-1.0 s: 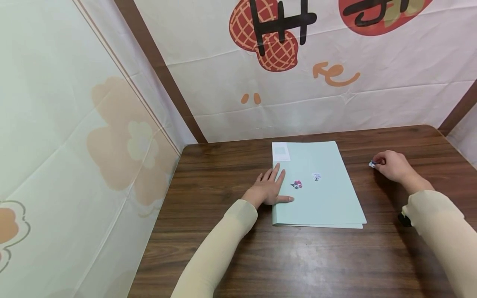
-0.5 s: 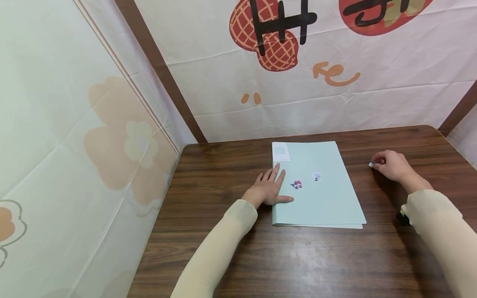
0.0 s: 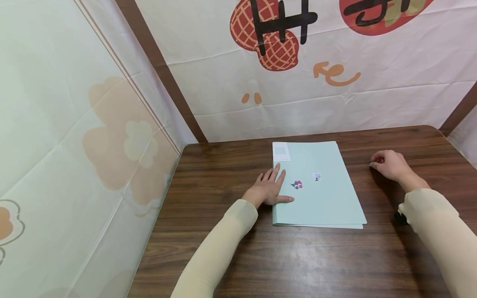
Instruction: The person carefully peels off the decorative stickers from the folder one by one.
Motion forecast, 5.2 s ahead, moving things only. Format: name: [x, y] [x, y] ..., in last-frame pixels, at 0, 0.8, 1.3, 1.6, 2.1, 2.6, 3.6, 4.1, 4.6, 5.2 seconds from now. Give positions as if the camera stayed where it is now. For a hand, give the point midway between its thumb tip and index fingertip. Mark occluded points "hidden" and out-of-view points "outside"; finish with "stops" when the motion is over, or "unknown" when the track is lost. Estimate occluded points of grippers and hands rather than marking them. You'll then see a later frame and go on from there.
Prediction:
right hand: [361, 162] [361, 162] [349, 159] [335, 161] [313, 170] [304, 173] stops

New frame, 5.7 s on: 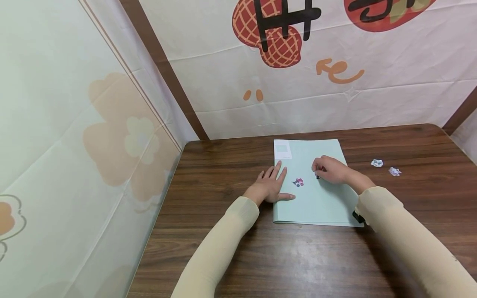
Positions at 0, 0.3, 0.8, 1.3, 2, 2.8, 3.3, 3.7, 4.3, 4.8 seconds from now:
white and purple cartoon sticker: [317, 175] [318, 175] [317, 175] [317, 174] [317, 173] [318, 171] [321, 170] [334, 170] [365, 172] [383, 174]
right hand: [305, 171] [305, 171] [306, 171] [306, 171] [307, 170] [309, 167] [312, 165] [325, 164] [354, 166] [372, 169]

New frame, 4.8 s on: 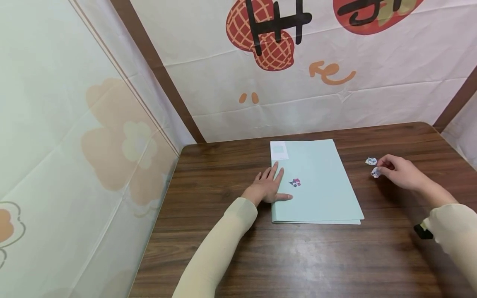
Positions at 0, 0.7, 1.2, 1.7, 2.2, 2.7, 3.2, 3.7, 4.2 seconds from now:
white and purple cartoon sticker: [376, 172] [396, 175] [404, 173] [402, 173] [400, 173] [400, 174] [401, 172] [398, 172] hidden
right hand: [366, 167] [388, 170] [399, 169] [397, 171] [392, 172] [391, 172] [389, 171] [385, 169] [355, 159]

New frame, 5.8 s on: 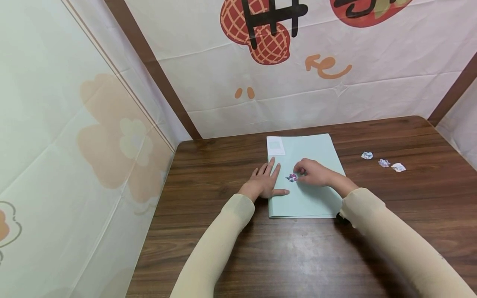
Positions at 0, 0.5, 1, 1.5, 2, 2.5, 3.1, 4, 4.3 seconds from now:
right hand: [286, 176] [286, 174] [286, 174] [286, 176] [278, 177] [278, 177] [277, 177] [280, 175] [280, 173]

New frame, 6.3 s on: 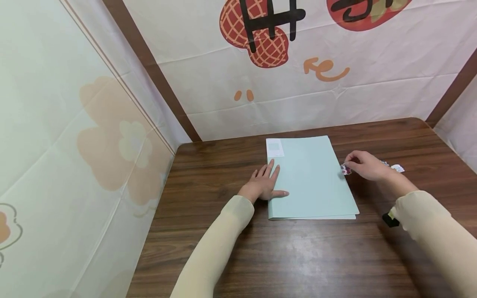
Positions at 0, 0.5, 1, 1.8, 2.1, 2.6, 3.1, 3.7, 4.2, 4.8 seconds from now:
pink and purple cartoon sticker: [345, 170] [368, 169] stops
right hand: [335, 162] [361, 165] [361, 164] [360, 164] [360, 163] [360, 165] [360, 166] [355, 167] [353, 168] [359, 169]

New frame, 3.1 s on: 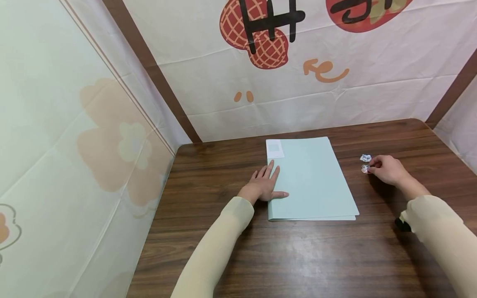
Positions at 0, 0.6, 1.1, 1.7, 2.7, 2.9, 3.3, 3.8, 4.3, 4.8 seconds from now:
right hand: [360, 167] [355, 168] [353, 169] [359, 170] [393, 164] [396, 164] [391, 164] [389, 165] [388, 164] [372, 158]

